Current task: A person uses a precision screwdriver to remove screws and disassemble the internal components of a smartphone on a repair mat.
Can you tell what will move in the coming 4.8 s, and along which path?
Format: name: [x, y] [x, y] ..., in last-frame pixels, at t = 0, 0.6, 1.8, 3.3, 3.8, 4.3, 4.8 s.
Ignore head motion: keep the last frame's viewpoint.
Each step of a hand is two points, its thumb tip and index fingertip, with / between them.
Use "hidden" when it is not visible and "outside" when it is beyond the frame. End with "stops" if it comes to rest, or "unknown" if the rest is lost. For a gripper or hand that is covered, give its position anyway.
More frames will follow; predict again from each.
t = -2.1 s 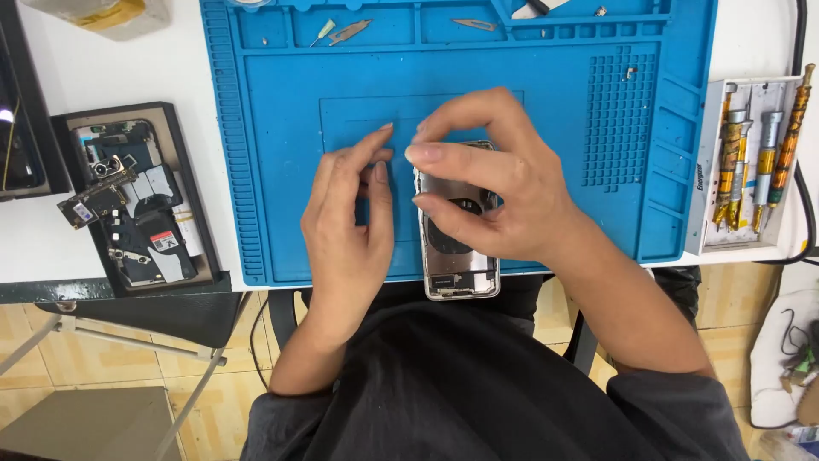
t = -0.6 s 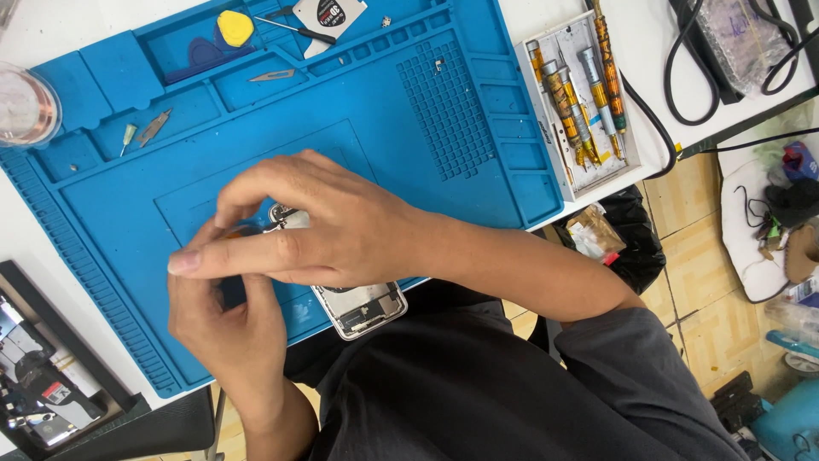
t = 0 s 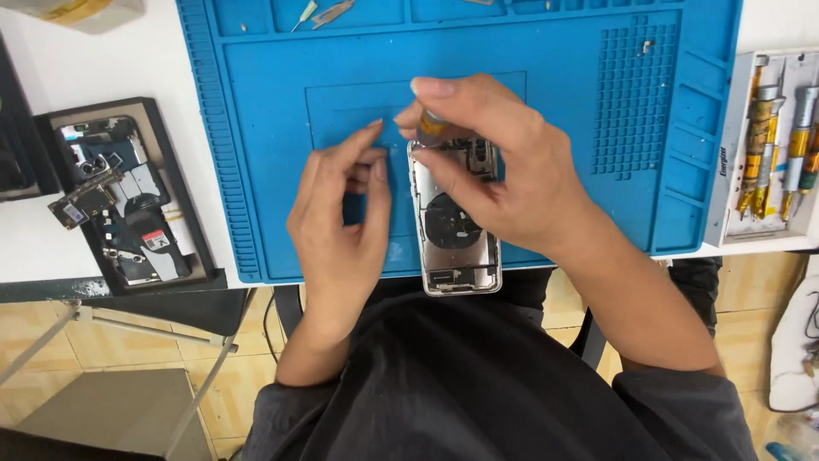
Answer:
grey and yellow screwdriver: [433, 125] [479, 100] outside outside outside stops
tiny silver screw: hidden hidden [326, 66] [392, 57] [392, 65] stops
left hand: [378, 165]/[379, 128] [418, 170]/[403, 146] [287, 130]/[272, 80] [348, 119]/[373, 60] [358, 117]/[375, 64] stops
right hand: [417, 154]/[417, 92] [440, 132]/[507, 39] [317, 4]/outside outside [397, 10]/outside [401, 10]/outside [404, 7]/outside

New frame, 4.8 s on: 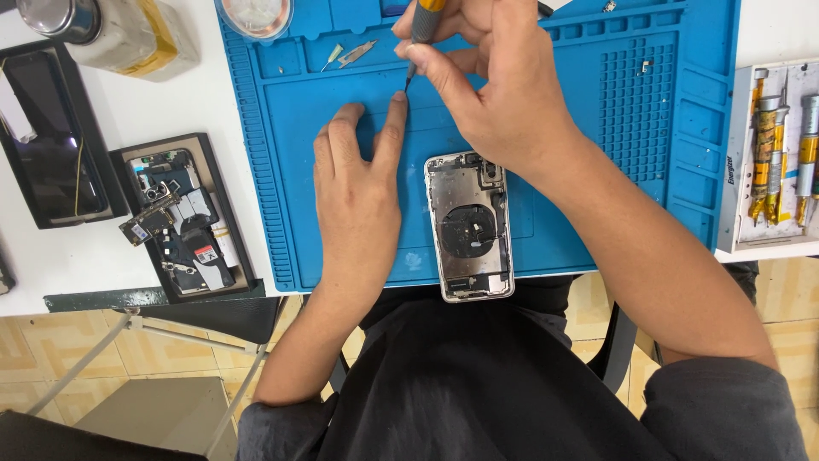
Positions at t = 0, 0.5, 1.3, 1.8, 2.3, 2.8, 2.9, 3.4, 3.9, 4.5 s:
grey and yellow screwdriver: [426, 20] [446, 10] outside [799, 150] [803, 125] stops
worn gold patterned screwdriver with silver cap: [763, 149] [763, 149] hidden hidden [775, 192] [630, 151] [582, 137] [476, 151] [464, 140] [453, 145]
left hand: [376, 142]/[394, 97] [378, 138]/[393, 96] [396, 143]/[382, 153] [465, 283]/[449, 254] [452, 286]/[452, 280] [439, 266]/[445, 259] stops
right hand: [410, 51]/outside [439, 24]/outside outside [788, 178]/[808, 164] [794, 172]/[774, 172] unknown

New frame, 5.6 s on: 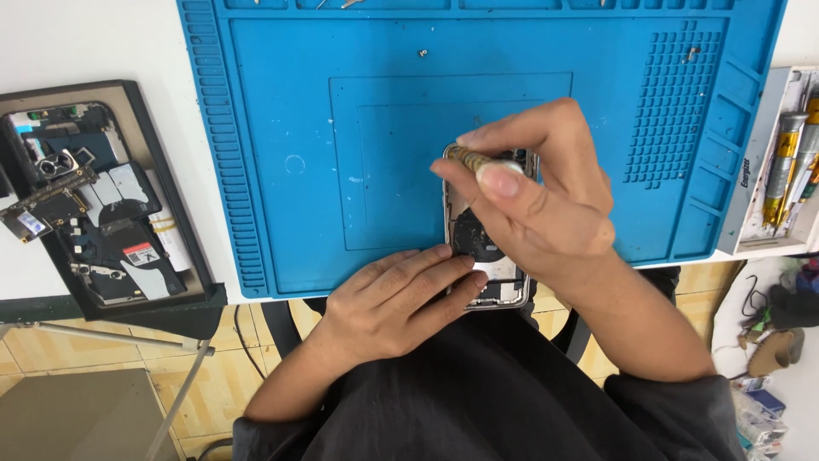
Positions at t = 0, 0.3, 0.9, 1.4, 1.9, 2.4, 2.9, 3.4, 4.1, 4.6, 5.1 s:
worn gold patterned screwdriver with silver cap: [473, 161] [478, 145] [519, 198] [506, 175] [542, 141] [589, 140] [728, 127] [694, 112] [700, 115] [732, 110] [558, 121]
left hand: [472, 279]/[481, 275] [487, 330]/[480, 295] [427, 167]/[435, 119] [436, 175]/[441, 145] [440, 175]/[445, 154] [481, 195]/[479, 182] [430, 42]/[431, 41] [440, 46]/[446, 41] [425, 50]/[444, 37] [483, 220]/[490, 197] [469, 199]/[466, 170]
right hand: [449, 165]/[480, 156] [460, 154]/[480, 117] [503, 215]/[525, 181] [470, 194]/[509, 155] [503, 164]/[580, 94] [539, 166]/[673, 81] [643, 138]/outside [609, 139]/outside [626, 124]/outside [627, 122]/outside [510, 137]/[625, 76]

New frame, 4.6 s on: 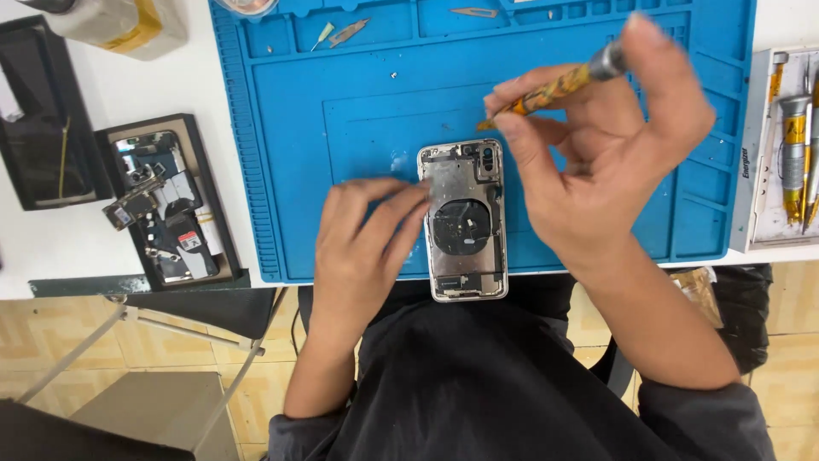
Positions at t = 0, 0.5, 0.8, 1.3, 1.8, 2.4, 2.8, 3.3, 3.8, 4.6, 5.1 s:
worn gold patterned screwdriver with silver cap: [557, 88] [450, 114] [439, 117] [420, 137] [440, 133] [424, 144] [414, 143] [430, 150] [458, 129] [555, 101] [580, 102]
left hand: [426, 207]/[425, 185] [429, 195]/[419, 168] [425, 194]/[417, 170] [427, 189]/[414, 170] [427, 191]/[414, 170] [429, 193]/[415, 169] [430, 202]/[416, 184] [436, 191]/[398, 162] [438, 183]/[408, 162] [391, 104]/[385, 99] [407, 62]/[409, 57]
right hand: [509, 111]/[616, 58] [437, 135]/[461, 70] [427, 136]/[445, 71] [404, 155]/[409, 112] [439, 152]/[433, 114] [429, 177]/[423, 139] [411, 169]/[409, 135] [418, 169]/[421, 133] [442, 154]/[477, 94] [508, 123]/[630, 50] [522, 134]/[657, 49]

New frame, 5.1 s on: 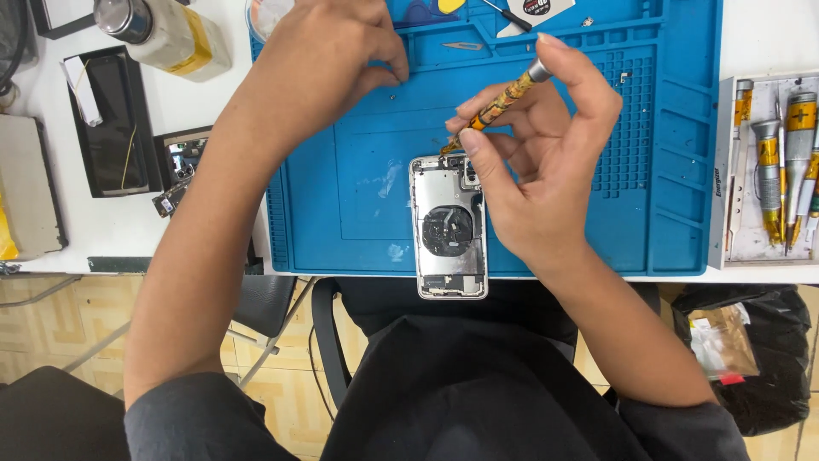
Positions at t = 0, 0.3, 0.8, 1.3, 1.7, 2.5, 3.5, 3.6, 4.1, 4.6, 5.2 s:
worn gold patterned screwdriver with silver cap: [500, 102] [499, 101] [493, 104] [495, 103] [493, 104] [497, 105] [445, 170] [437, 133] [404, 69] [432, 48] hidden
right hand: [465, 132]/[542, 57] [464, 129]/[537, 55] [464, 125]/[536, 53] [464, 129]/[535, 53] [463, 127]/[536, 52] [480, 124]/[525, 47] [433, 167]/[409, 129] [413, 130]/[403, 91] [377, 74]/[372, 42] [398, 42]/[393, 27] [551, 3]/[558, 39]

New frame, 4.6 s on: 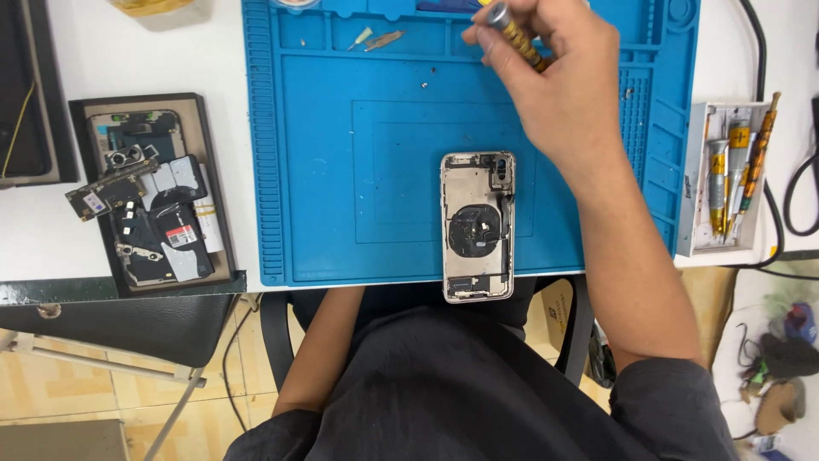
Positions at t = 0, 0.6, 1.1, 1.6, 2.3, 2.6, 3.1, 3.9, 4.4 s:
worn gold patterned screwdriver with silver cap: [522, 45] hidden hidden [608, 66] [579, 102] [536, 97] [542, 144] [503, 136] [512, 132]
open smartphone housing: [477, 227] [477, 227] [482, 215] [493, 220] [479, 214] [476, 210] [472, 210] [469, 210] [473, 216]
left hand: [436, 268]/[439, 244] [490, 331]/[500, 304] [487, 263]/[497, 259] [497, 268]/[505, 268] [484, 262]/[491, 236] [474, 252]/[484, 230] [467, 253]/[479, 229] [462, 256]/[475, 231] [472, 271]/[481, 238]
right hand: [479, 32]/[484, 15] [638, 21]/[644, 56] [607, 36]/[641, 35] [578, 49]/[639, 11] [540, 129]/[650, 66] [506, 129]/[562, 50] [501, 161]/[520, 122] [492, 160]/[524, 133] [493, 150]/[541, 115]

